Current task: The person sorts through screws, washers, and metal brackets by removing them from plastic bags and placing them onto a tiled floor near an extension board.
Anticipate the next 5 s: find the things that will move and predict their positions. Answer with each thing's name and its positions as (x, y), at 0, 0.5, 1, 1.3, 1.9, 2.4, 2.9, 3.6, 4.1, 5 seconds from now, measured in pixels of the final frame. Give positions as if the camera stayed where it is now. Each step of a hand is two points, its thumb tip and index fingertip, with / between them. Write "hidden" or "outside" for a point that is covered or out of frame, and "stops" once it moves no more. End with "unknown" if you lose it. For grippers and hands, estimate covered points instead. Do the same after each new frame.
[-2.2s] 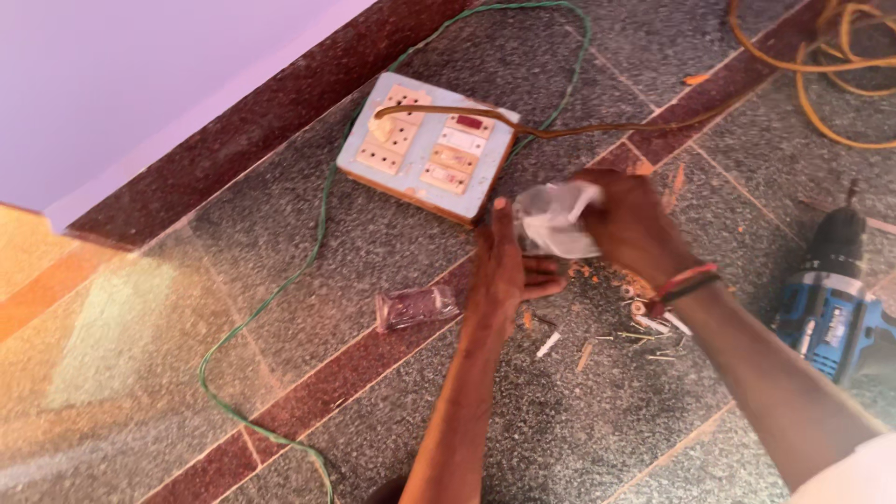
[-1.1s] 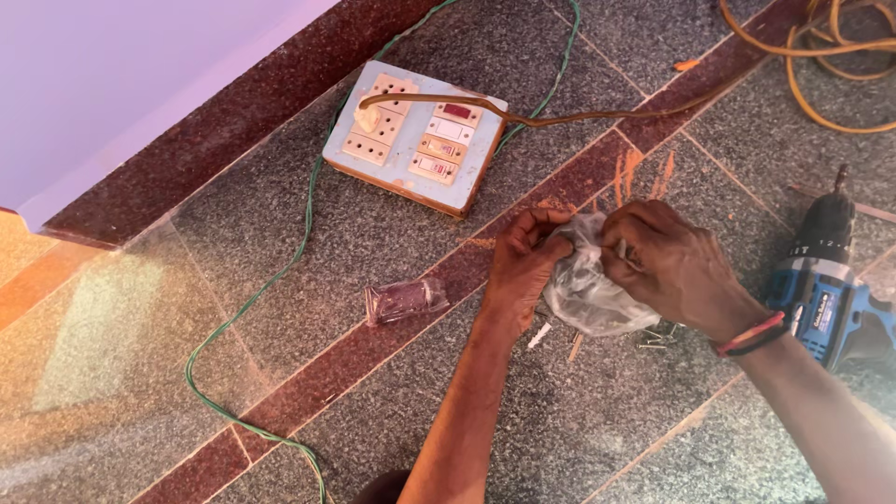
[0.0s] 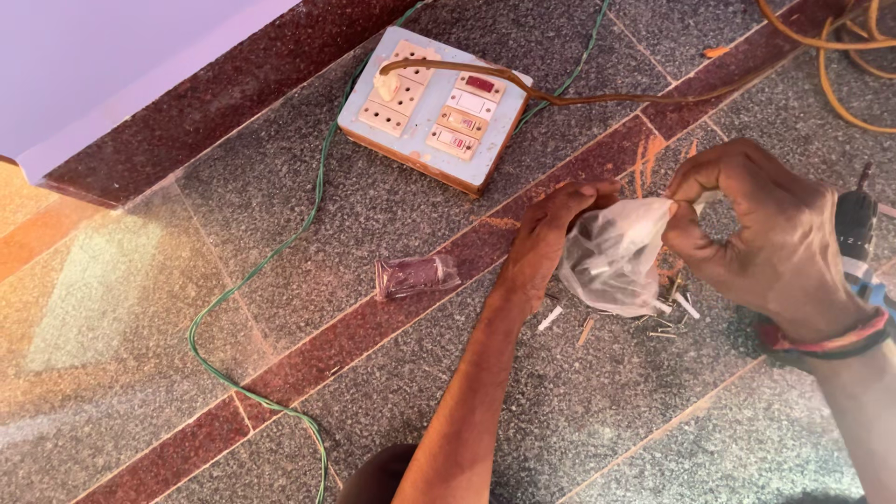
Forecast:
translucent plastic bag: (616, 256) (649, 223) (721, 198) (749, 175) (675, 137) stops
bunch of metal door stoppers with black rubber tips: hidden hidden (636, 266) (636, 266) (636, 266) (648, 250) (642, 272) (667, 258) (687, 223) (703, 226)
left hand: (588, 194)/(612, 187) (582, 188)/(609, 204) (609, 236)/(617, 208) (589, 280)/(609, 229) (599, 254)/(598, 225) (606, 219)/(603, 178) (596, 267)/(594, 223) (592, 242)/(578, 208) (627, 219)/(632, 189) (583, 279)/(579, 258)
right hand: (684, 195)/(692, 196) (743, 163)/(774, 162) (815, 125)/(830, 127) (839, 86)/(850, 81) (735, 203)/(740, 194) (662, 254)/(668, 244) (639, 316)/(665, 292) (676, 279)/(681, 276) (695, 224)/(679, 210) (722, 211)/(686, 204)

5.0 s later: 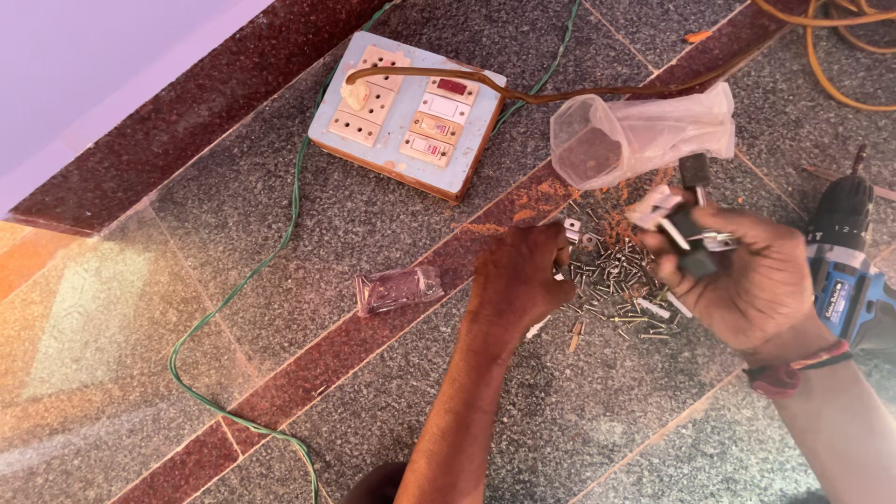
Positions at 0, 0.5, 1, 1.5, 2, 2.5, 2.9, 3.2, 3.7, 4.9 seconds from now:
translucent plastic bag: (641, 136) (641, 136) (641, 136) (628, 130) (549, 172) (539, 168) (512, 183) (508, 170) (516, 171) (517, 156)
bunch of metal door stoppers with black rubber tips: (683, 224) (666, 241) (676, 228) (631, 149) (678, 104) (634, 201) (593, 193) (591, 206) (573, 184) (644, 105)
bunch of small metal brackets: (561, 269) (579, 232) (556, 235) (619, 219) (526, 251) stops
left hand: (566, 282)/(560, 261) (581, 253)/(576, 219) (571, 234)/(572, 195) (590, 252)/(609, 219) (544, 161)/(533, 147) (559, 160)/(544, 172) (540, 159)/(531, 177) (523, 153)/(514, 162) (519, 166)/(517, 166) (453, 156)/(462, 156)
right hand: (702, 208)/(667, 201) (673, 218)/(650, 222) (672, 206)/(661, 203) (613, 182)/(631, 167) (631, 129)/(636, 114) (591, 219)/(595, 195) (579, 228)/(578, 197) (589, 239)/(582, 205) (556, 215)/(563, 172) (610, 114)/(612, 101)

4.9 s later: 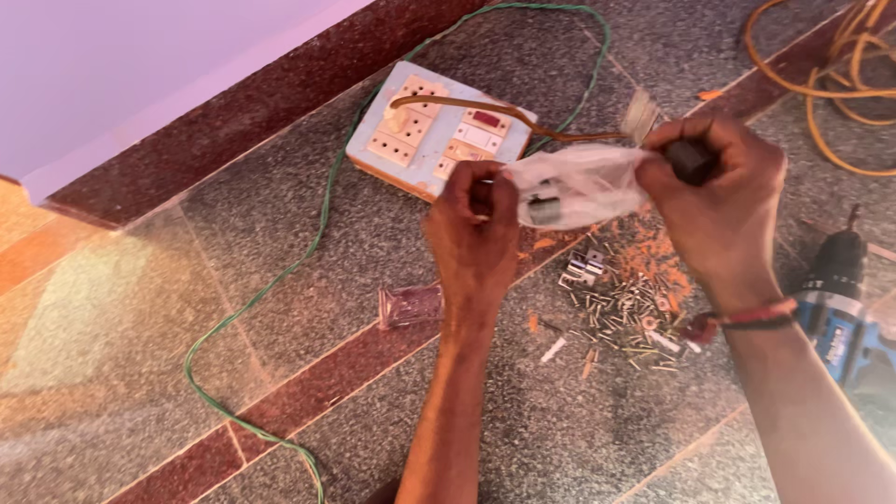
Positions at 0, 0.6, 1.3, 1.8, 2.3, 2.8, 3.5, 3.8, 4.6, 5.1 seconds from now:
translucent plastic bag: (577, 186) (592, 206) (579, 214) (579, 224) (579, 222) (584, 224) (567, 208) (563, 204) (540, 214) (540, 214)
bunch of metal door stoppers with black rubber tips: (682, 154) (678, 166) (569, 203) (562, 210) (560, 213) (571, 207) hidden hidden hidden hidden
bunch of small metal brackets: (584, 267) (584, 267) (584, 267) (600, 269) (612, 270) (669, 255) hidden hidden hidden hidden
left hand: (499, 182)/(505, 182) (566, 219)/(543, 182) (547, 186)/(543, 176) (550, 176)/(540, 172) (550, 180)/(541, 174) (562, 194)/(553, 180) (550, 187)/(544, 177) (565, 190)/(558, 149) (589, 306)/(596, 294) (594, 293)/(600, 297)
right hand: (646, 159)/(648, 148) (655, 178)/(653, 154) (641, 202)/(625, 176) (592, 272)/(602, 246) (596, 275)/(609, 252) (694, 255)/(677, 228) (629, 218)/(622, 198) (652, 310)/(648, 278) (668, 323)/(660, 302) (691, 321)/(681, 317)

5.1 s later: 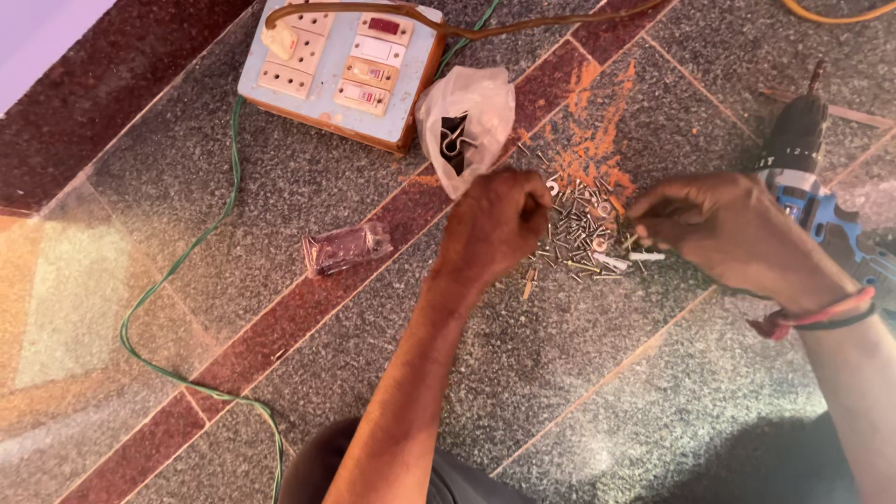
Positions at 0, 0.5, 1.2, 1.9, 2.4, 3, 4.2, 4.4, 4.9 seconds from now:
long metal screw: (630, 239) (624, 205) (602, 194) (608, 191) (606, 190) (606, 189) (601, 188) stops
left hand: (537, 207)/(544, 210) (604, 211)/(605, 210) (596, 199)/(587, 189) (593, 191)/(585, 188) (592, 188)/(583, 190) (588, 188)/(580, 187) (588, 183)/(578, 184) (590, 185)/(581, 181) (591, 191)/(577, 191)
right hand: (642, 221)/(633, 218) (652, 193)/(649, 169) (623, 201)/(611, 182) (624, 197)/(612, 183) (623, 198)/(613, 176) (625, 196)/(608, 177) (624, 192)/(608, 185) (627, 189)/(611, 187) (624, 177)/(618, 193)

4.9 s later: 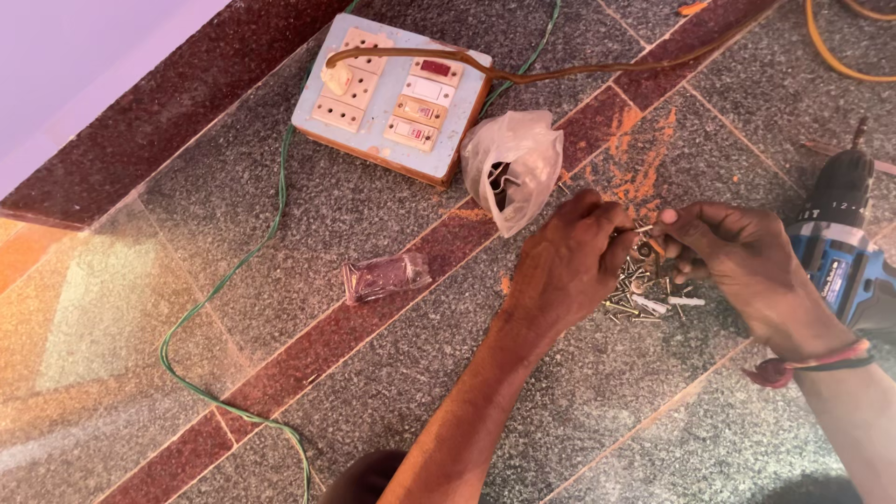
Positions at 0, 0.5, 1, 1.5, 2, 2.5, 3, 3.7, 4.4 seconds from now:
long metal screw: (641, 230) (637, 221) (639, 222) (638, 220) (642, 220) (638, 218) (644, 226) (623, 204) (634, 224)
flat silver washer: hidden hidden hidden hidden hidden hidden hidden (627, 230) (646, 218)
left hand: (634, 237)/(619, 235) (632, 228)/(615, 226) (631, 227)/(613, 226) (631, 226)/(615, 225) (632, 228)/(616, 224) (628, 228)/(628, 228) (643, 235)/(640, 227) (608, 210)/(624, 190) (623, 226)/(629, 217)
right hand: (666, 223)/(658, 238) (655, 254)/(653, 230) (657, 257)/(656, 241) (662, 259)/(657, 240) (651, 266)/(653, 239) (681, 241)/(668, 237) (683, 228)/(660, 227) (646, 240)/(641, 222) (670, 220)/(654, 224)

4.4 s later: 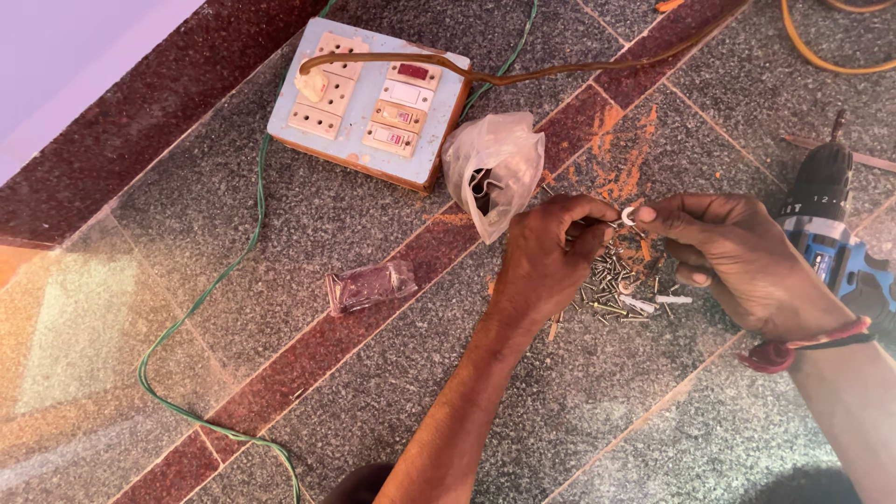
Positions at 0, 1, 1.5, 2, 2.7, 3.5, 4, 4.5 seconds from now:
long metal screw: (617, 223) (602, 191) (602, 192) (603, 193) (605, 195) (609, 211) (623, 221) (627, 222)
flat silver washer: hidden hidden hidden hidden hidden (662, 256) (652, 217) (637, 211)
left hand: (607, 225)/(612, 215) (589, 207)/(594, 185) (587, 206)/(593, 186) (594, 207)/(594, 190) (595, 210)/(595, 193) (601, 223)/(603, 207) (611, 228)/(619, 216) (616, 232)/(624, 222)
right hand: (654, 217)/(638, 222) (628, 281)/(626, 274) (639, 270)/(636, 257) (631, 276)/(640, 260) (645, 265)/(652, 267) (674, 272)/(675, 255) (672, 213)/(661, 217) (654, 221)/(648, 210)

